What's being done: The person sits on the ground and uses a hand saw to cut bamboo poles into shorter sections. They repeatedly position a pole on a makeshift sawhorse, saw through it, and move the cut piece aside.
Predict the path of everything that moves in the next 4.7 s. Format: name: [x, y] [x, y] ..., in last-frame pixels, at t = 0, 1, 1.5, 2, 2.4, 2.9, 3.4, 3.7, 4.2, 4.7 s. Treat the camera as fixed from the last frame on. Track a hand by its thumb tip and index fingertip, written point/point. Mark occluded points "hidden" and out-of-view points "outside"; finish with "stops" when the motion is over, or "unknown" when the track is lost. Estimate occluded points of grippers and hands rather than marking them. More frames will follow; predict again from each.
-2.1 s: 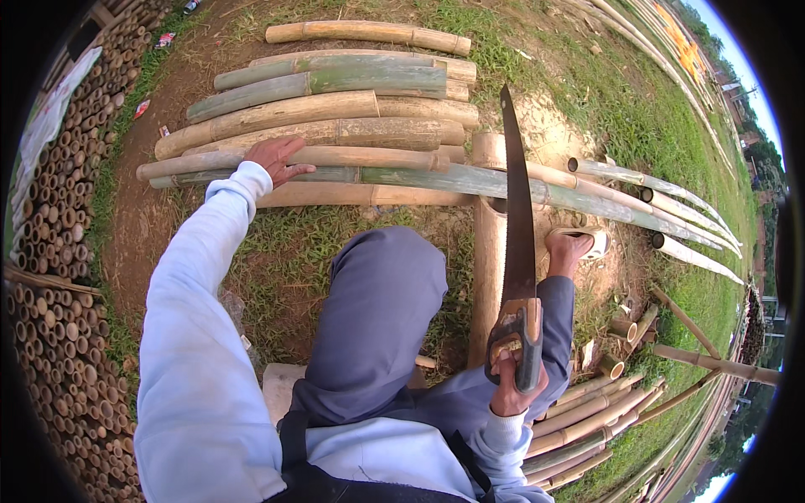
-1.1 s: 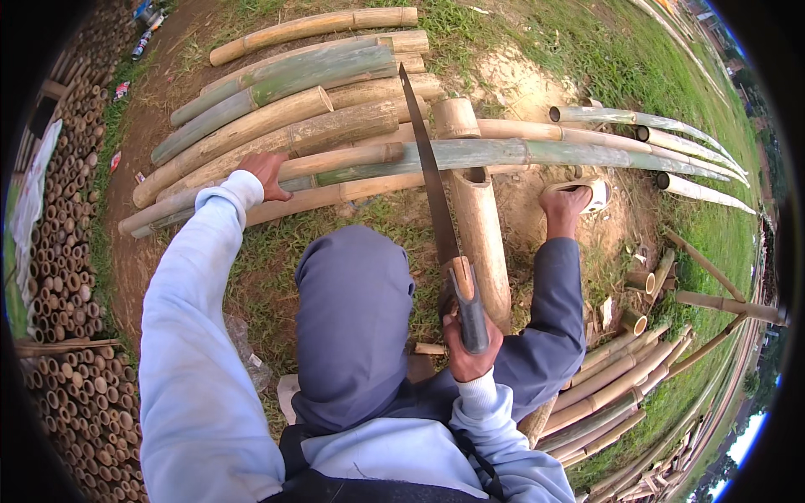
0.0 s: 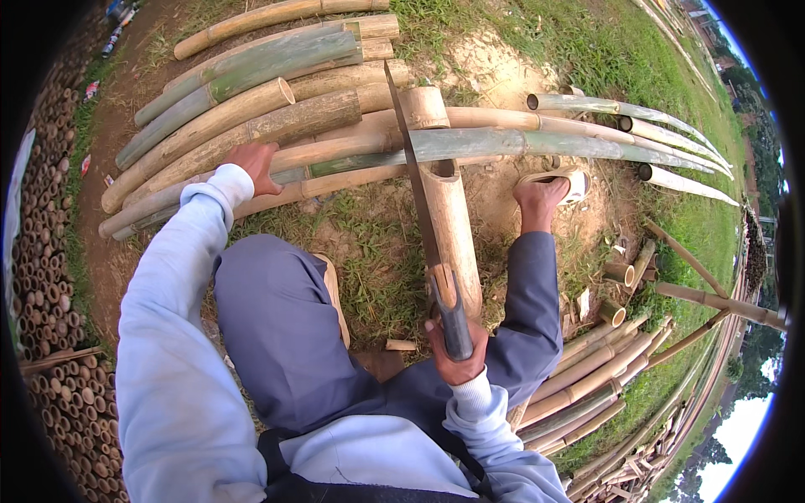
hand saw: [428, 233] [422, 233] [427, 239] [424, 236] [414, 155] [417, 161] [420, 168] [430, 278] [430, 264] [419, 208]
right hand: [428, 325]/[436, 309] [425, 302]/[428, 294] [429, 333]/[434, 320] [427, 330]/[432, 318] [416, 252]/[426, 258] [417, 258]/[425, 260] [423, 266]/[430, 266] [434, 367]/[439, 353] [429, 354]/[435, 341] [417, 304]/[425, 299]

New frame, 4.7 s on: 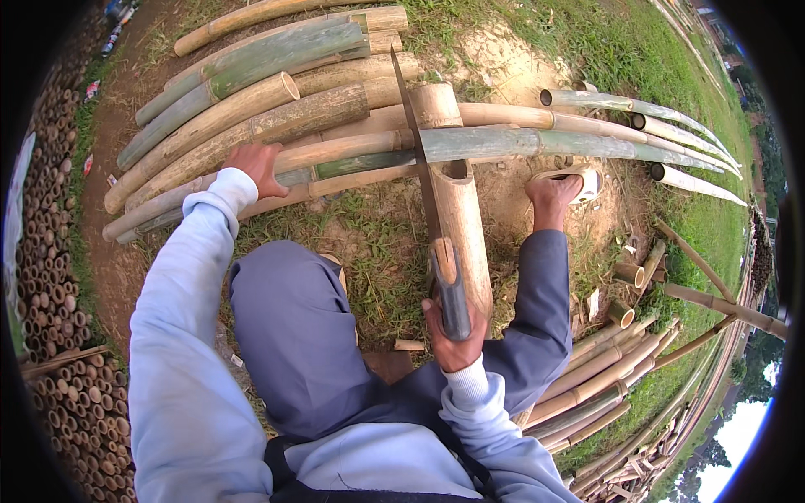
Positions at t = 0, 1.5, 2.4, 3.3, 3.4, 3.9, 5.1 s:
hand saw: [430, 211] [422, 165] [430, 190] [439, 293] [439, 251] [442, 275] [426, 190]
thin tan bamboo stick: [258, 166] [313, 248] stops
short green bamboo section: [287, 179] [264, 168] [276, 169] [269, 174] [272, 173] [270, 173] [277, 176]
left hand: [280, 190]/[275, 150] [279, 209]/[260, 173] [269, 190]/[259, 152] [261, 197]/[252, 163] [264, 195]/[255, 161] stops
right hand: [427, 311]/[436, 305] [425, 252]/[431, 255] [436, 280]/[442, 278] [442, 379]/[448, 363] [440, 334]/[445, 325] [445, 363]/[449, 349] [431, 280]/[435, 274]

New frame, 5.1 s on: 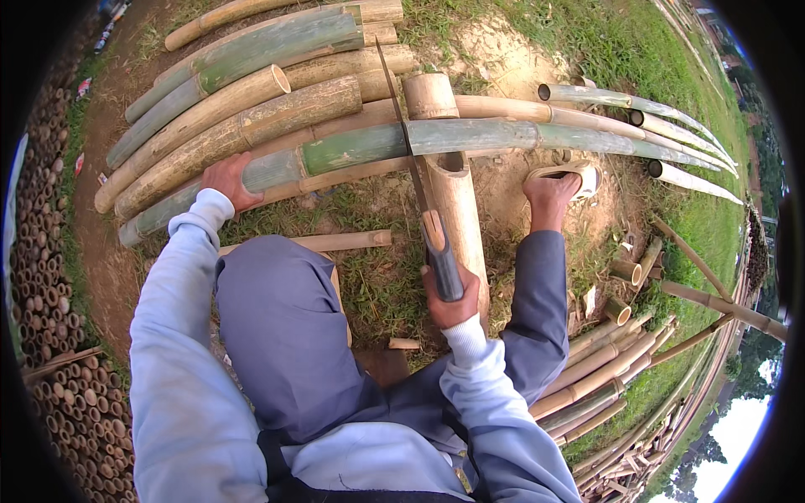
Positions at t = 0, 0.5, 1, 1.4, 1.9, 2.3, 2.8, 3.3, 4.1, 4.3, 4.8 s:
hand saw: [418, 182] [441, 220] [498, 186] [551, 208] [629, 263] [629, 280] [623, 268] [526, 195] [522, 212] [528, 214] [528, 201]
thin tan bamboo stick: [306, 243] [306, 243] [306, 243] [306, 243] [306, 243] [306, 243] [306, 243] [306, 243] [306, 243] [243, 251] [165, 243]
long green bamboo pole: [513, 135] [514, 130] [514, 130] [514, 130] [578, 134] [589, 136] [513, 132] [411, 141] stops
short green bamboo section: [267, 171] [215, 141] [235, 46] [245, 28] stops
left hand: [256, 190]/[246, 153] [210, 161]/[199, 125] [260, 58]/[250, 31] [383, 87]/[382, 66] [532, 149]/[523, 115] [518, 144]/[514, 112] [278, 170]/[278, 128] [197, 210]/[189, 174] [298, 240]/[296, 223] [291, 243]/[292, 223] [246, 227]/[228, 189]
right hand: [424, 276]/[429, 269] [444, 343]/[451, 333] [476, 324]/[482, 321] [507, 336]/[511, 337] [560, 371]/[554, 376] [567, 374]/[564, 377] [559, 372]/[557, 373] [503, 347]/[502, 349] [498, 356]/[503, 367] [505, 353]/[508, 362] [508, 345]/[512, 351]

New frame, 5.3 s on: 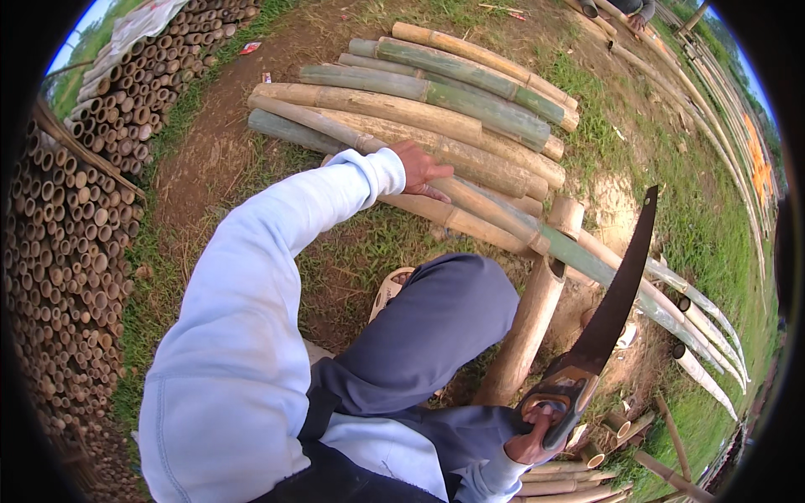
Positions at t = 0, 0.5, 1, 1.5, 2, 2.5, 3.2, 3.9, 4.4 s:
hand saw: [610, 321] [610, 322] [556, 300] [532, 283] [529, 283] [548, 271] [519, 327] [559, 250] [559, 236]
thin tan bamboo stick: [398, 163] [395, 162] [411, 157] [417, 163] [425, 168] [444, 175] [455, 178] [479, 182] [540, 197]
long green bamboo pole: [553, 243] [553, 243] [553, 243] [561, 242] [561, 245] [569, 249] [566, 245] [572, 252] [572, 248]
left hand: [443, 203]/[437, 172] [448, 199]/[438, 171] [452, 186]/[443, 157] [435, 204]/[447, 162] [433, 202]/[437, 173] [444, 206]/[450, 177] [440, 207]/[442, 180] [444, 208]/[447, 179] [477, 178]/[468, 150]
right hand: [547, 409]/[545, 414] [550, 411]/[539, 418] [514, 370]/[517, 376] [496, 350]/[501, 347] [494, 351]/[500, 349] [510, 339]/[512, 347] [486, 389]/[491, 386] [523, 318]/[524, 326] [528, 293]/[531, 303]

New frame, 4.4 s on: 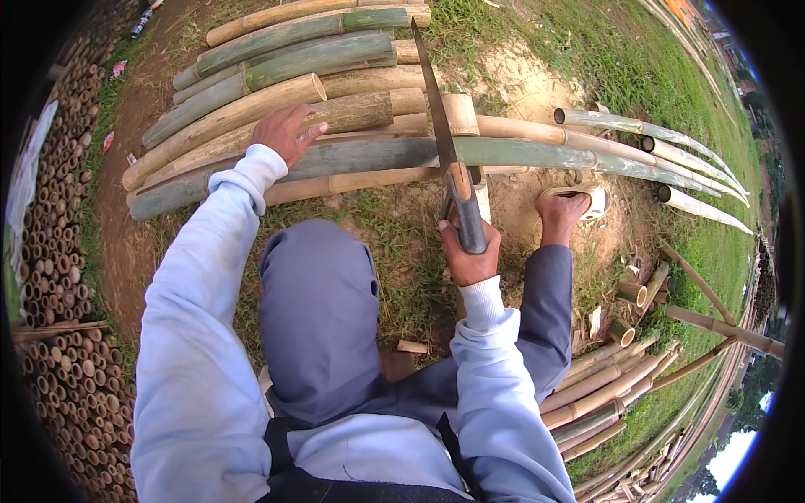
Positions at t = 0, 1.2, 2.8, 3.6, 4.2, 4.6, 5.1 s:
hand saw: [445, 145] [453, 208] [457, 288] [456, 173] stops
left hand: [328, 135]/[309, 112] [326, 181]/[316, 153] [323, 183]/[313, 151] [329, 175]/[323, 140] [326, 174]/[320, 142] [333, 175]/[327, 141] [331, 175]/[326, 140]
right hand: [441, 224]/[450, 233] [448, 305]/[453, 304] [452, 378]/[456, 358] [450, 271]/[458, 280] [445, 261]/[453, 270] [451, 250]/[458, 259] [451, 254]/[459, 267]

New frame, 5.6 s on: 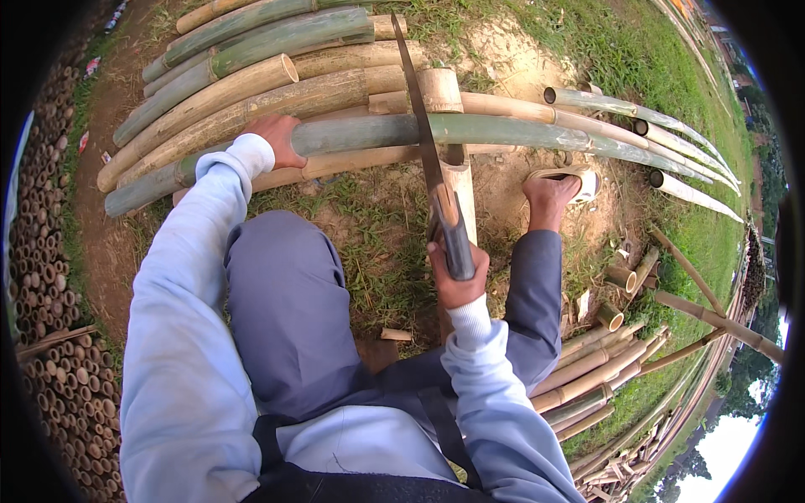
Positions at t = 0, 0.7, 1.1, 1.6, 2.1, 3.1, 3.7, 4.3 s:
hand saw: [429, 157] [421, 161] [427, 139] [427, 163] [423, 134] [430, 155] [427, 130] [426, 135]
right hand: [427, 247]/[439, 260] [421, 253]/[429, 261] [427, 226]/[436, 229] [420, 250]/[428, 248] [422, 216]/[428, 226] [431, 239]/[440, 248] [425, 216]/[432, 227] [424, 219]/[432, 226]

